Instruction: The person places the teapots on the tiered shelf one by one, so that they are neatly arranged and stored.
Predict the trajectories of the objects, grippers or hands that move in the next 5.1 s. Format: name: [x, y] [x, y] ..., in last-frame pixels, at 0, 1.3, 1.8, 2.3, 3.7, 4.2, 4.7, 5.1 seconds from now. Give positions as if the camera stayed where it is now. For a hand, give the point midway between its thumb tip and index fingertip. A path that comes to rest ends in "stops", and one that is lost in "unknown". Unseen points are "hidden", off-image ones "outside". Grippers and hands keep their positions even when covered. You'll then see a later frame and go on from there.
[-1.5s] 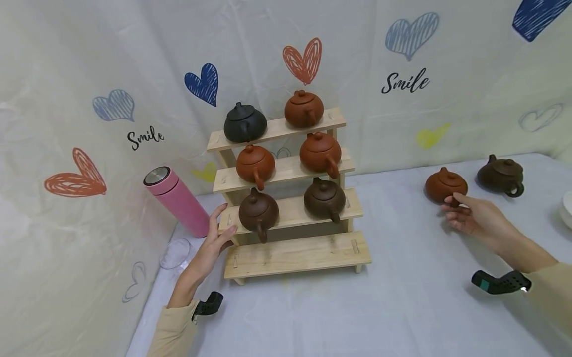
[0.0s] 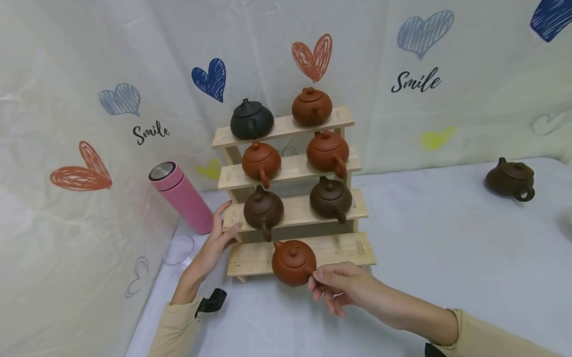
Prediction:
red clay teapot: [294, 262] [268, 249] stops
dark brown teapot with ring handle: [510, 179] [510, 179] [510, 179] [510, 179] [510, 179] [505, 175] [500, 172] [430, 194]
right hand: [320, 286] [270, 278] [271, 277] [329, 275] unknown

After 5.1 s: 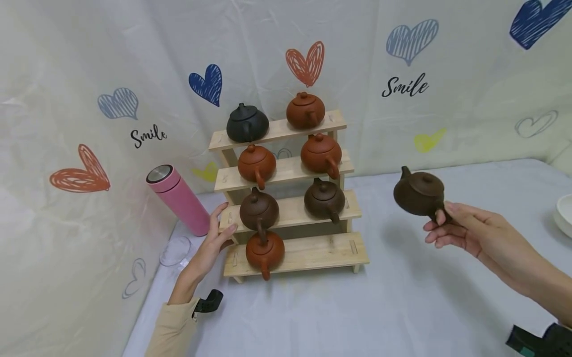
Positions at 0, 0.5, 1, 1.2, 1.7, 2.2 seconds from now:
dark brown teapot with ring handle: [419, 193] [378, 247] [344, 253] [339, 248] stops
right hand: [451, 218] [418, 273] [371, 276] [361, 274] [349, 277] [348, 277]

